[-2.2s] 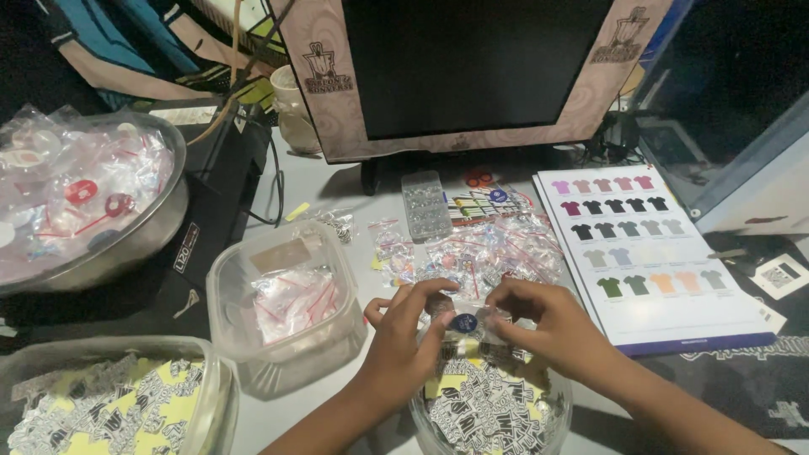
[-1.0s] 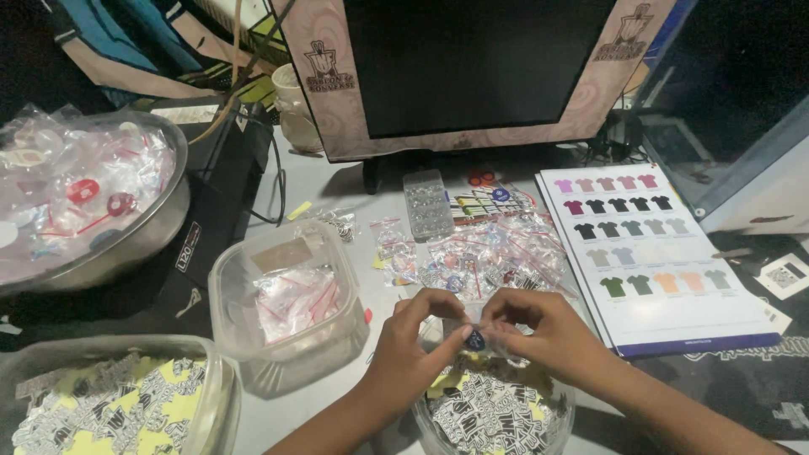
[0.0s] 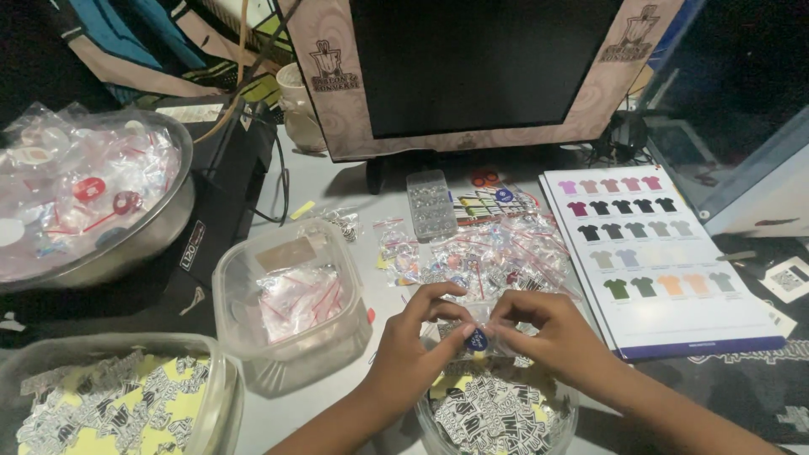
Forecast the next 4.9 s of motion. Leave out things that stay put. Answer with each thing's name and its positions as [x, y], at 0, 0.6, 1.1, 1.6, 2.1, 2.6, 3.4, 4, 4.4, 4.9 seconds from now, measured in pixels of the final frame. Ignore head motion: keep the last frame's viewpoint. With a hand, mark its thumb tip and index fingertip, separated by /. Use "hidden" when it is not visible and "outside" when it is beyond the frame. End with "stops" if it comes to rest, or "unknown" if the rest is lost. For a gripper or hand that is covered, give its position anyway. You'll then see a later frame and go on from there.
small clear zip bag with round blue sticker: [475, 336] [474, 329] [475, 310] [477, 311] [478, 314] [479, 315] [479, 323] [474, 308] [476, 312] [488, 321]
left hand: [470, 328]/[463, 297] [465, 323]/[459, 293] [460, 317]/[455, 291] [460, 317]/[453, 293] [465, 322]/[452, 303] [458, 317]/[450, 315] [464, 322]/[460, 311] [451, 306]/[446, 292] [454, 315]/[447, 294] [477, 340]/[471, 299]
right hand: [485, 331]/[494, 335] [489, 326]/[490, 331] [500, 306]/[487, 296] [503, 309]/[490, 298] [498, 315]/[488, 303] [496, 315]/[490, 313] [494, 324]/[491, 318] [503, 295]/[494, 301] [511, 295]/[498, 291] [517, 302]/[500, 303]

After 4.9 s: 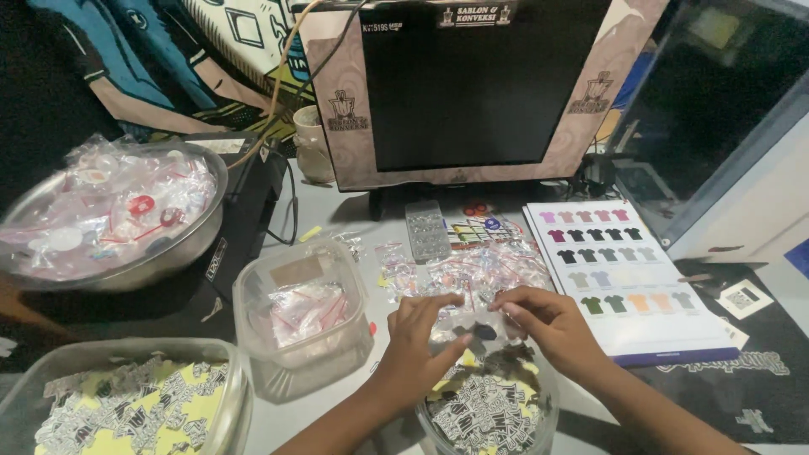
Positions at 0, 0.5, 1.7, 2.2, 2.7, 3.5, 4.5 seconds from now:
small clear zip bag with round blue sticker: [480, 325] [507, 285] [475, 314] [475, 314] [475, 314] [475, 314] hidden
small clear zip bag with red seal line: hidden hidden hidden hidden hidden [356, 256] [479, 326]
left hand: [471, 340]/[465, 306] [451, 320]/[453, 320] [429, 297]/[442, 278] [354, 315]/[364, 303] [316, 301]/[322, 304] [331, 264]/[331, 273] [489, 338]/[493, 312]
right hand: [505, 308]/[491, 311] [536, 273]/[535, 279] [524, 278]/[513, 266] [520, 286]/[522, 270] [522, 289]/[522, 270] [520, 290]/[520, 273] [498, 326]/[496, 332]

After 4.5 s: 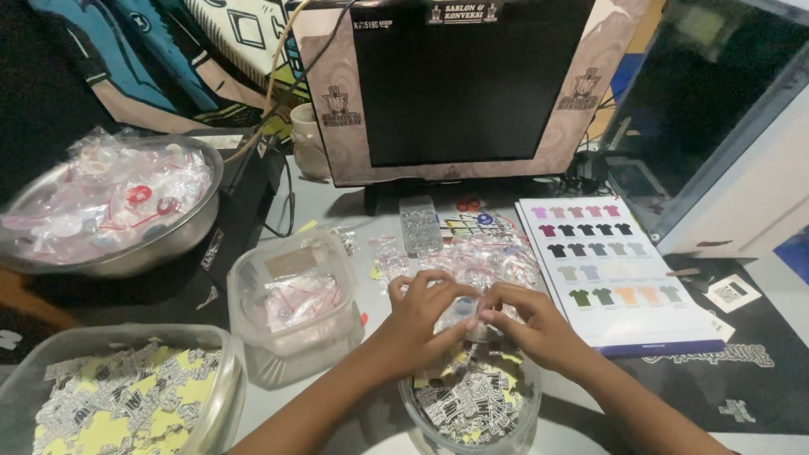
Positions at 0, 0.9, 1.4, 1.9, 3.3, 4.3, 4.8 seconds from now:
left hand: [473, 324]/[478, 300] [480, 338]/[466, 292] [484, 349]/[466, 308] [483, 333]/[464, 298] [471, 324]/[456, 289] [482, 341]/[471, 297] [483, 331]/[470, 296]
right hand: [482, 313]/[481, 320] [481, 311]/[480, 319] [479, 314]/[484, 325] [481, 334]/[478, 319] [476, 358]/[476, 345] [481, 316]/[477, 296] [480, 322]/[497, 319]

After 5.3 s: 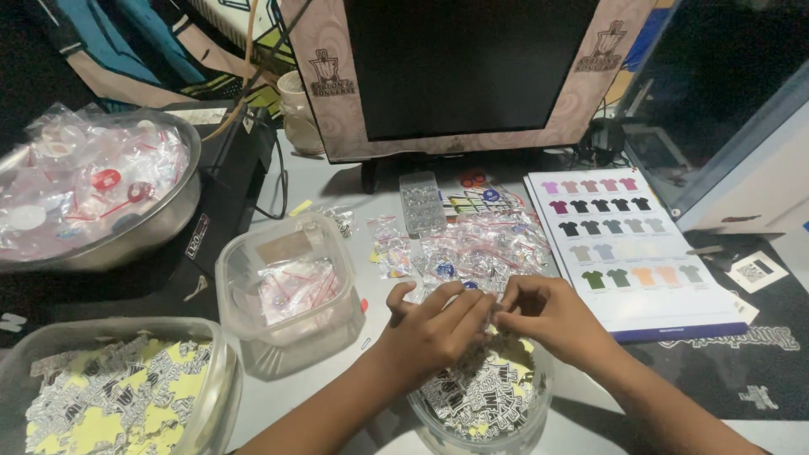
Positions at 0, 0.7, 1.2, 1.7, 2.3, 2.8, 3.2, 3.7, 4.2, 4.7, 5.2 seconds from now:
small clear zip bag with red seal line: [488, 318] [490, 319] [480, 303] [496, 321] [483, 329] [484, 329] [477, 327] [472, 320] [457, 303] [469, 323] [464, 313]
left hand: [488, 323]/[486, 299] [489, 323]/[489, 302] [485, 325]/[474, 282] [483, 319]/[490, 336] [485, 315]/[482, 317] [487, 330]/[489, 319] [472, 315]/[473, 310] [460, 305]/[463, 298] [450, 292]/[450, 281] [469, 317]/[471, 307] [462, 305]/[464, 284]
right hand: [492, 318]/[504, 320] [490, 318]/[500, 321] [501, 290]/[502, 296] [514, 310]/[514, 306] [487, 331]/[482, 321] [482, 326]/[490, 309] [481, 318]/[489, 313] [484, 309]/[484, 300] [471, 304]/[473, 296] [467, 327]/[463, 306] [475, 316]/[469, 294]

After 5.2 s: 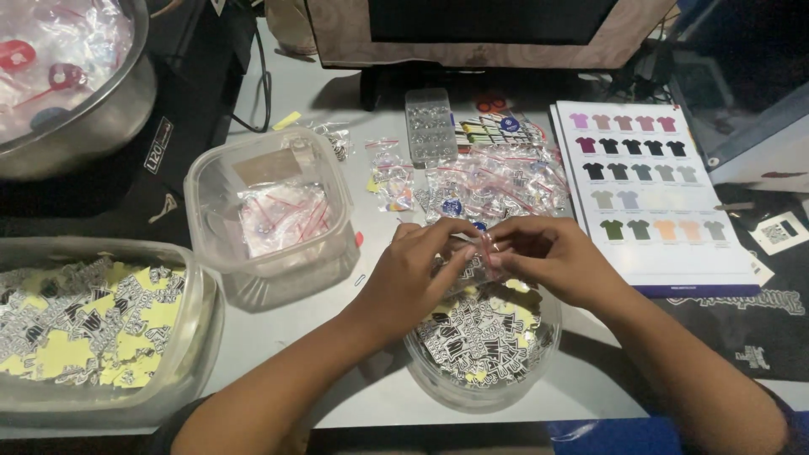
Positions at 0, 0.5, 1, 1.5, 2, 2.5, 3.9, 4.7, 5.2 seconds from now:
small clear zip bag with red seal line: [477, 260] [476, 260] [463, 250] [466, 247] [464, 240] [456, 236] [475, 251] [480, 258] [490, 258]
black-and-white logo sticker with yellow backing: hidden hidden hidden [495, 277] [487, 272] [486, 273] [491, 250] [490, 257] hidden
left hand: [477, 253]/[481, 230] [484, 275]/[477, 227] [479, 266]/[464, 227] [474, 262]/[461, 220] [462, 252]/[451, 215] [463, 247]/[450, 210] [472, 258]/[468, 220] [481, 271]/[476, 231] [495, 284]/[488, 242]
right hand: [488, 264]/[482, 239] [490, 262]/[489, 238] [486, 307]/[496, 294] [495, 267]/[503, 266] [496, 262]/[494, 256] [497, 274]/[498, 267] [501, 260]/[491, 235] [498, 257]/[497, 247] [490, 266]/[497, 227]

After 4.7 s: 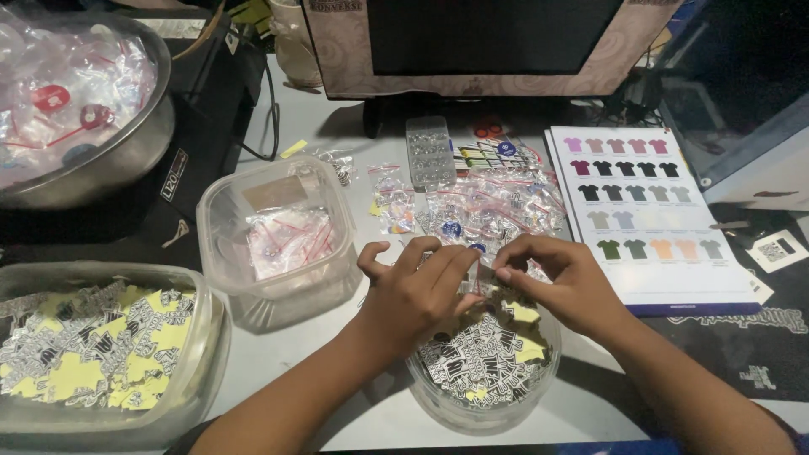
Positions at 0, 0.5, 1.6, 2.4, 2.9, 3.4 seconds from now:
left hand: [478, 290]/[473, 252] [491, 304]/[484, 263] [474, 283]/[476, 270] [481, 283]/[477, 273] [475, 277]/[474, 269] [464, 271]/[469, 251]
right hand: [495, 277]/[493, 267] [487, 286]/[493, 248] [489, 287]/[503, 283] [490, 288]/[498, 284] [499, 282]/[490, 274] [504, 266]/[499, 257]

